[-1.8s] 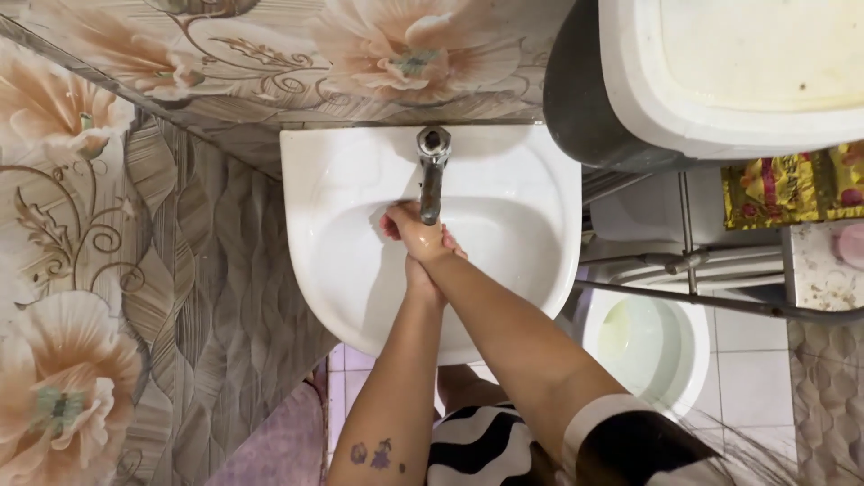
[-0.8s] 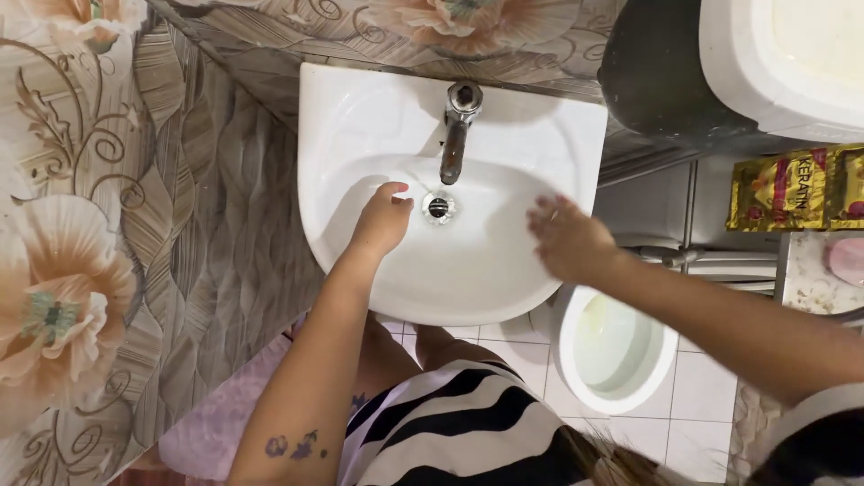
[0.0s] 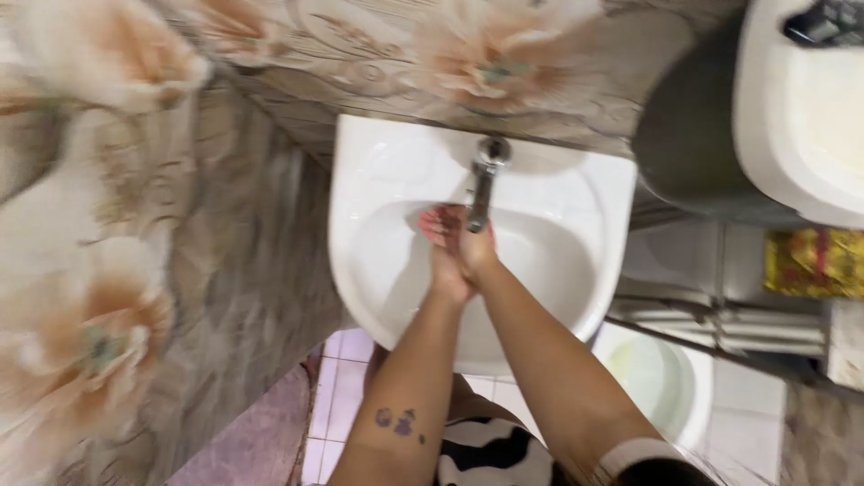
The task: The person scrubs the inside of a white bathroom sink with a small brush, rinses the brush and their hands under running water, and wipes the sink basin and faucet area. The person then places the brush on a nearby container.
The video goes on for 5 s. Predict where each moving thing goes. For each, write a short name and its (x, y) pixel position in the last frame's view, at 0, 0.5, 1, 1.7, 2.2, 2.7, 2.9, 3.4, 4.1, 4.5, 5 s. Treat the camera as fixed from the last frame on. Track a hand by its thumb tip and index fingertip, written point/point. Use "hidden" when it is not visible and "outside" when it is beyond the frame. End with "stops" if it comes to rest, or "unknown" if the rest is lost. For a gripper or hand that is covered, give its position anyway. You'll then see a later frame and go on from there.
left hand: (447, 224)/(467, 217) (463, 236)/(465, 226) (360, 252)/(360, 215) (474, 198)/(498, 198) (474, 212)/(487, 201) (504, 231)/(528, 230) (518, 226)/(532, 230) (424, 179)/(435, 156) (452, 265)/(468, 246) (422, 154)/(389, 109) (488, 224)/(503, 193)
right hand: (458, 210)/(442, 212) (502, 212)/(491, 206) (411, 309)/(411, 280) (493, 197)/(478, 198) (484, 197)/(481, 199) (504, 212)/(493, 216) (516, 213)/(506, 213) (494, 194)/(480, 186) (528, 214)/(517, 208) (479, 161)/(455, 152) (532, 256)/(519, 239)

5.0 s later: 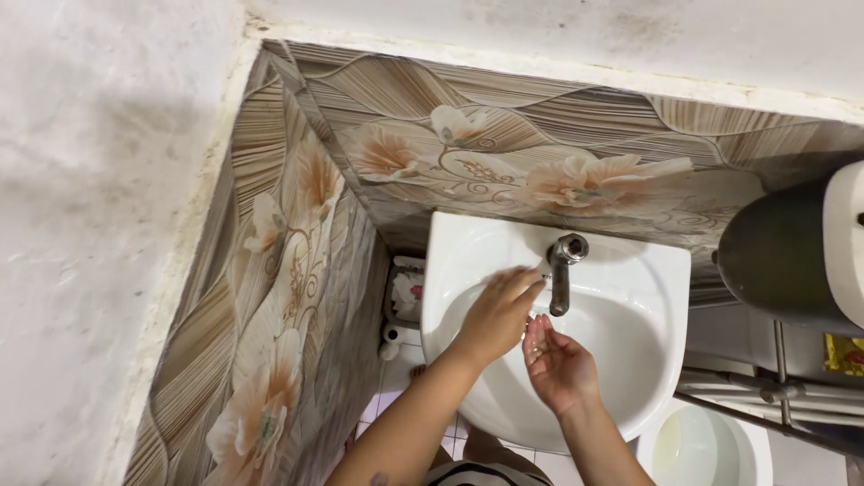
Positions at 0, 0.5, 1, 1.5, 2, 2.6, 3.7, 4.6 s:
left hand: (519, 303)/(532, 278) (495, 328)/(491, 313) (482, 270)/(450, 242) (525, 346)/(522, 337) (518, 322)/(520, 302) (501, 303)/(515, 310) (564, 203)/(572, 202) (504, 288)/(517, 292)
right hand: (553, 331)/(541, 314) (538, 309)/(530, 301) (539, 252)/(510, 242) (602, 401)/(592, 392) (572, 366)/(561, 360) (537, 310)/(525, 307) (629, 225)/(577, 222) (535, 295)/(526, 292)

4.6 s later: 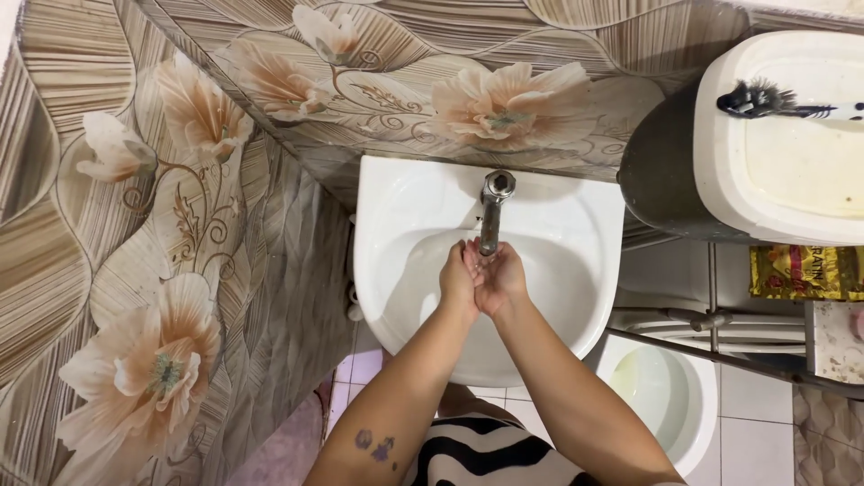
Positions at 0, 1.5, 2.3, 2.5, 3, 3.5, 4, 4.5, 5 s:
left hand: (460, 244)/(475, 247) (492, 242)/(499, 249) (385, 263)/(397, 249) (356, 253)/(369, 240) (372, 243)/(385, 237) (364, 273)/(345, 230) (446, 257)/(454, 256) (460, 235)/(465, 231) (467, 231)/(476, 224)
right hand: (490, 246)/(478, 244) (500, 238)/(480, 238) (405, 233)/(393, 233) (369, 312)/(386, 275) (474, 222)/(468, 224) (379, 363)/(354, 323) (570, 280)/(554, 267) (460, 242)/(450, 237) (502, 230)/(482, 231)

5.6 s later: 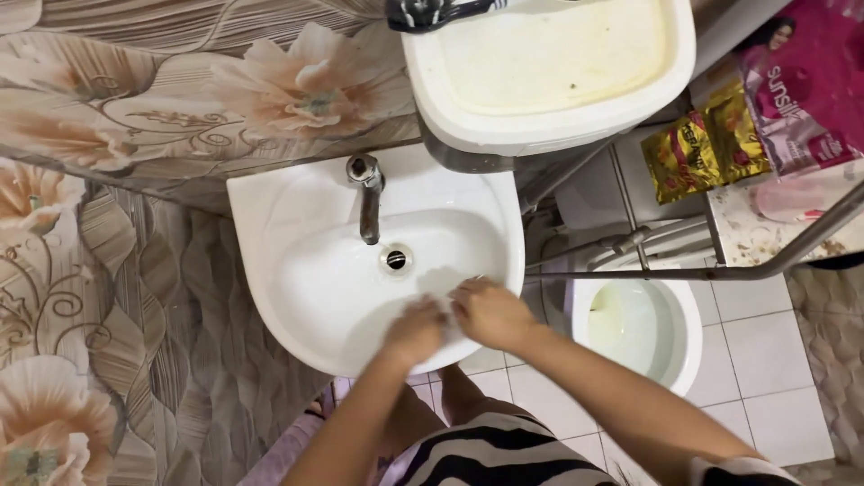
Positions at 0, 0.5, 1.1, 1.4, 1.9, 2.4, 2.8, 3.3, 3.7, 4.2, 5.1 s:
left hand: (441, 329)/(440, 325) (345, 313)/(337, 285) (358, 311)/(325, 285) (317, 313)/(303, 302) (331, 330)/(323, 308) (321, 339)/(312, 319) (317, 336)/(308, 317) (314, 333)/(308, 317) (314, 336)/(307, 319) (299, 335)/(288, 319) (301, 339)/(287, 322)
right hand: (458, 309)/(452, 298) (368, 247)/(373, 256) (386, 323)/(379, 313) (414, 288)/(404, 250) (435, 326)/(445, 299) (423, 308)/(449, 263) (413, 319)/(439, 281) (367, 244)/(373, 255) (406, 323)/(415, 286) (362, 244)/(351, 253) (356, 259)/(340, 272)

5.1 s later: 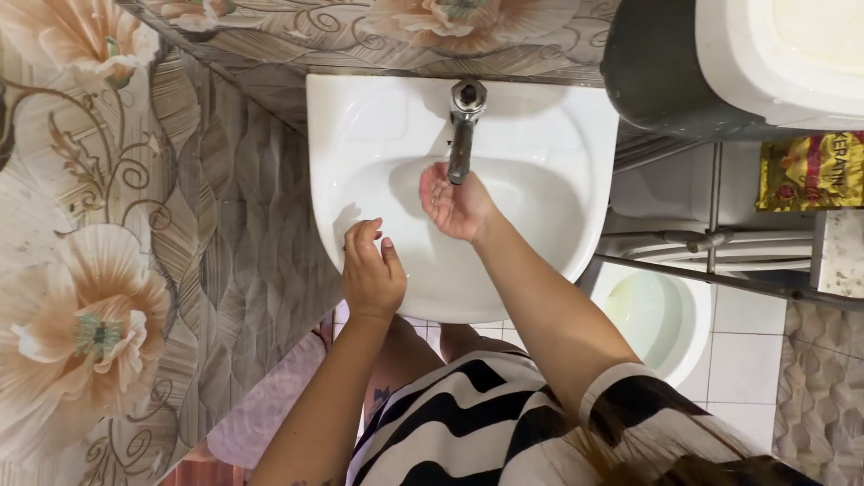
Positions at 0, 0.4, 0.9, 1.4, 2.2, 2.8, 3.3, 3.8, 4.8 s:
left hand: (386, 243)/(377, 221) (388, 241)/(380, 219) (390, 237)/(383, 215) (391, 236)/(382, 214) (458, 167)/(477, 166) (625, 216)/(627, 197) (426, 174)/(445, 177) (418, 158)/(430, 159) (634, 257)/(645, 236)
right hand: (445, 179)/(423, 187) (497, 200)/(498, 206) (487, 226)/(484, 233) (448, 248)/(449, 256) (508, 153)/(490, 158) (603, 214)/(587, 193) (483, 172)/(467, 168) (473, 161)/(461, 163) (608, 252)/(595, 228)

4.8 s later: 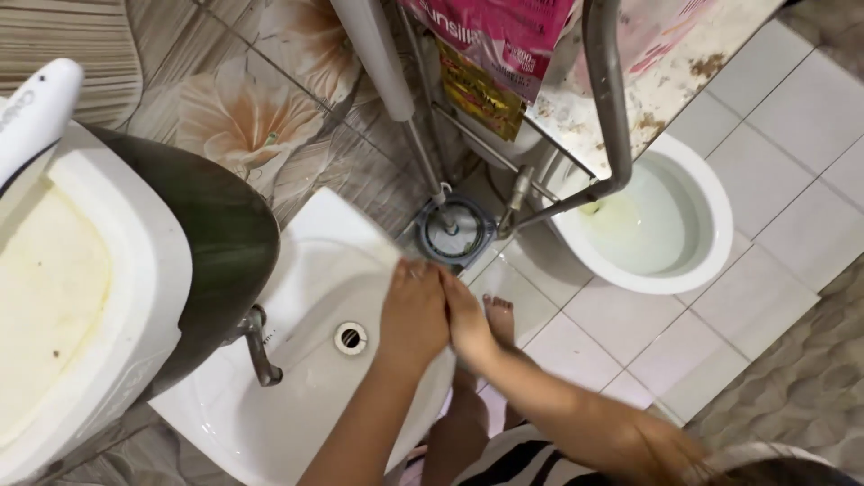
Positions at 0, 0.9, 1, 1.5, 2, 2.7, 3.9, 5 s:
left hand: (441, 296)/(437, 268) (292, 342)/(304, 325) (287, 344)/(299, 329) (213, 394)/(239, 374) (290, 356)/(296, 333) (267, 319)/(285, 296) (244, 391)/(246, 376) (396, 391)/(414, 364)
right hand: (451, 282)/(433, 268) (318, 313)/(306, 329) (305, 319)/(294, 334) (232, 355)/(226, 367) (232, 457)/(206, 432) (313, 269)/(295, 278) (268, 321)/(259, 343) (340, 368)/(342, 371)

